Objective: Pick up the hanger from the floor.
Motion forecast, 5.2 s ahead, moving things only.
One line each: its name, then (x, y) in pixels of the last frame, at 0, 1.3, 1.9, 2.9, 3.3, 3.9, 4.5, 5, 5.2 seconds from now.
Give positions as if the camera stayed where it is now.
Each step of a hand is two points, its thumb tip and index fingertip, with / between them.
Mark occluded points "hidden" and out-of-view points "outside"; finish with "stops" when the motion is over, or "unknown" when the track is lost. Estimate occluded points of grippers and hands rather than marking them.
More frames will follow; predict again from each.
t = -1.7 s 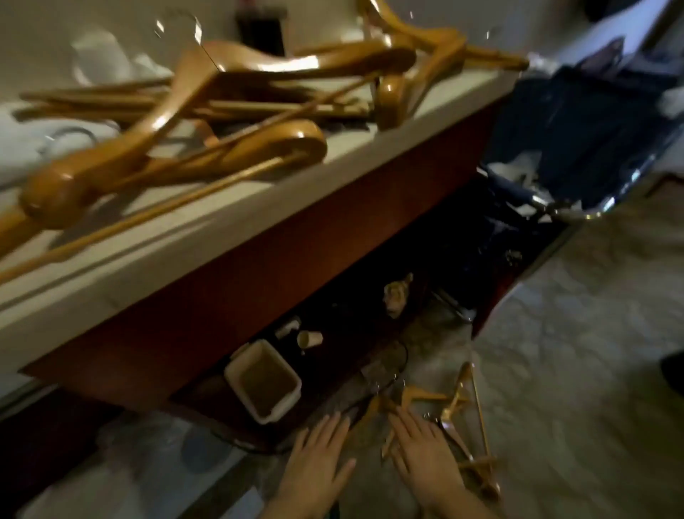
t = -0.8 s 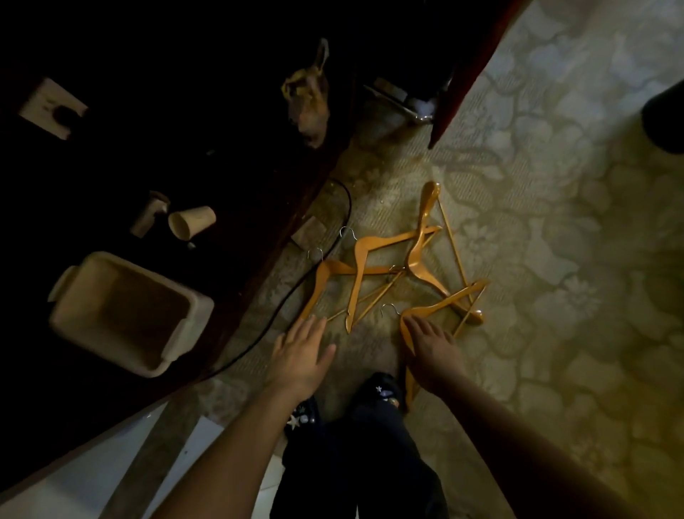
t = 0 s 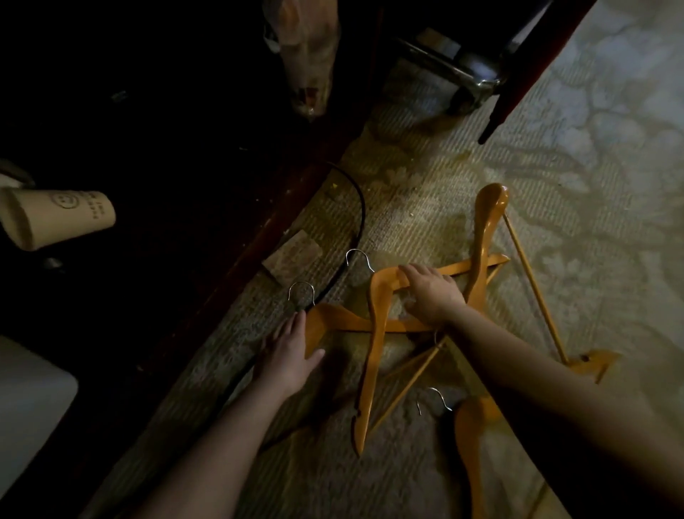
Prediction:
wooden hanger: (323, 319) (260, 345) hidden hidden hidden hidden hidden hidden hidden
wooden hanger: (384, 285) (455, 329) hidden hidden hidden hidden hidden hidden hidden
left hand: (322, 345)/(300, 304) (251, 410)/(238, 404) unknown
right hand: (405, 300)/(400, 259) (465, 344)/(458, 300) unknown

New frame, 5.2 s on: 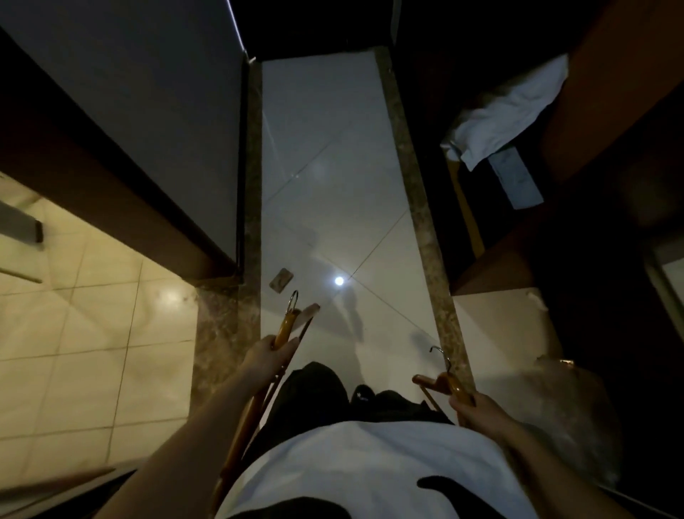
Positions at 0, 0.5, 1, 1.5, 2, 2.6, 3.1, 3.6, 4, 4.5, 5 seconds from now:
wooden hanger: (287, 325) (267, 233) (306, 129) (360, 71) outside outside outside outside outside outside outside
wooden hanger: (449, 385) (403, 211) (421, 169) (473, 97) outside outside outside outside outside outside outside
left hand: (297, 337)/(294, 349) (269, 238)/(263, 250) (308, 137)/(302, 150) (361, 79)/(354, 88) outside outside outside outside outside outside outside
right hand: (448, 398)/(453, 411) (403, 228)/(406, 239) (418, 186)/(420, 200) (465, 113)/(466, 131) (535, 8)/(536, 15) outside outside unknown

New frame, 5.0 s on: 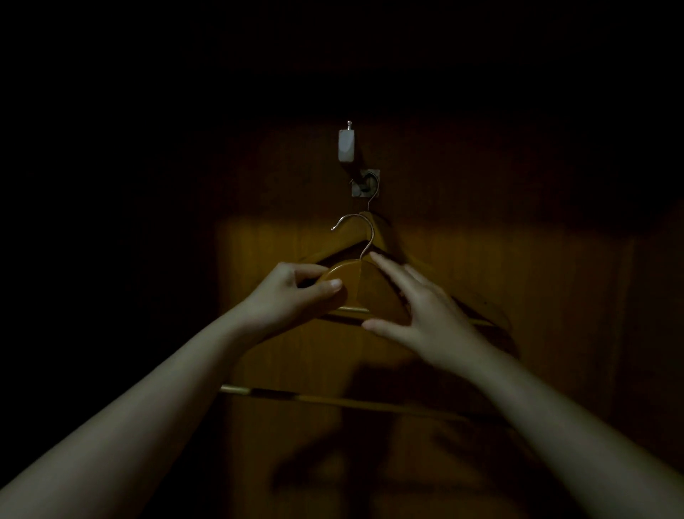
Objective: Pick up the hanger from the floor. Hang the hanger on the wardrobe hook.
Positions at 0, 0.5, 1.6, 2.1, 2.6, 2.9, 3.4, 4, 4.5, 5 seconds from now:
wooden hanger: (359, 279) (389, 235) (363, 222) (364, 226) (364, 226) hidden hidden hidden hidden hidden
left hand: (339, 280)/(349, 290) (356, 265)/(356, 216) (338, 249)/(330, 221) (372, 328)/(362, 281) outside outside outside unknown
right hand: (362, 320)/(368, 245) (402, 269)/(404, 206) (377, 245)/(380, 200) (392, 312)/(393, 281) outside outside unknown

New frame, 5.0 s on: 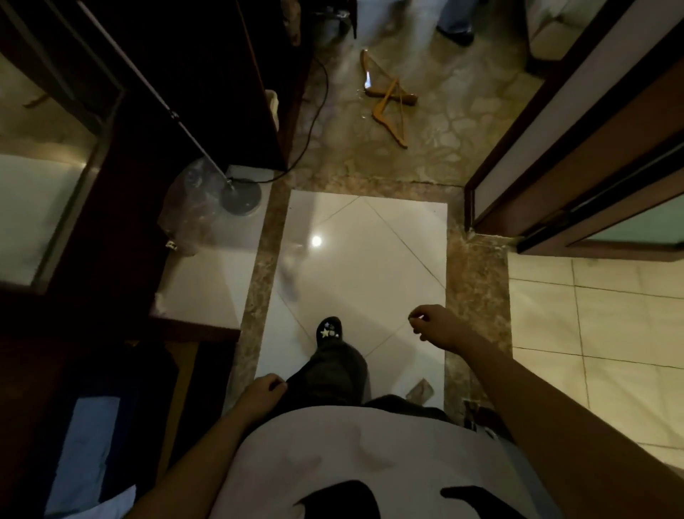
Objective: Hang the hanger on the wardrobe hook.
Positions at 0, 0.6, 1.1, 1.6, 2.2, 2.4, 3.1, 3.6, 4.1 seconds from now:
left hand: (283, 382)/(285, 389) (341, 180)/(341, 189) (350, 132)/(353, 136) (340, 71)/(343, 72) outside/(358, 7) (362, 2)/(365, 10) outside (373, 38)/(370, 46) (377, 97)/(371, 103)
right hand: (411, 318)/(408, 320) (464, 271)/(462, 283) (476, 92)/(469, 102) (463, 48)/(457, 55) (471, 8)/(471, 2) outside outside (403, 29)/(400, 35) (384, 78)/(376, 76)

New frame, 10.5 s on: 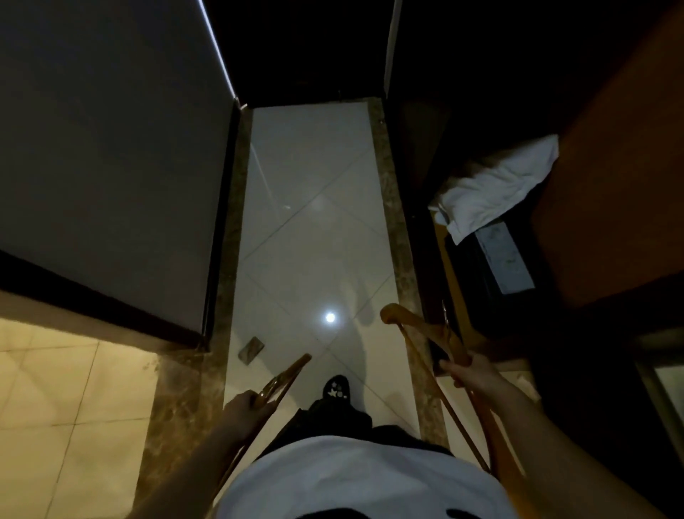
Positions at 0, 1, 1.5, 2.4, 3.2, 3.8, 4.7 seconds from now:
wooden hanger: (267, 394) (334, 179) (411, 68) outside outside outside outside
thick wooden hanger: (450, 341) (475, 161) (537, 76) outside outside hidden outside
left hand: (276, 402)/(268, 408) (341, 183)/(334, 188) (417, 70)/(415, 79) outside outside outside outside
right hand: (437, 363)/(448, 358) (465, 166)/(470, 176) (526, 84)/(530, 86) outside unknown

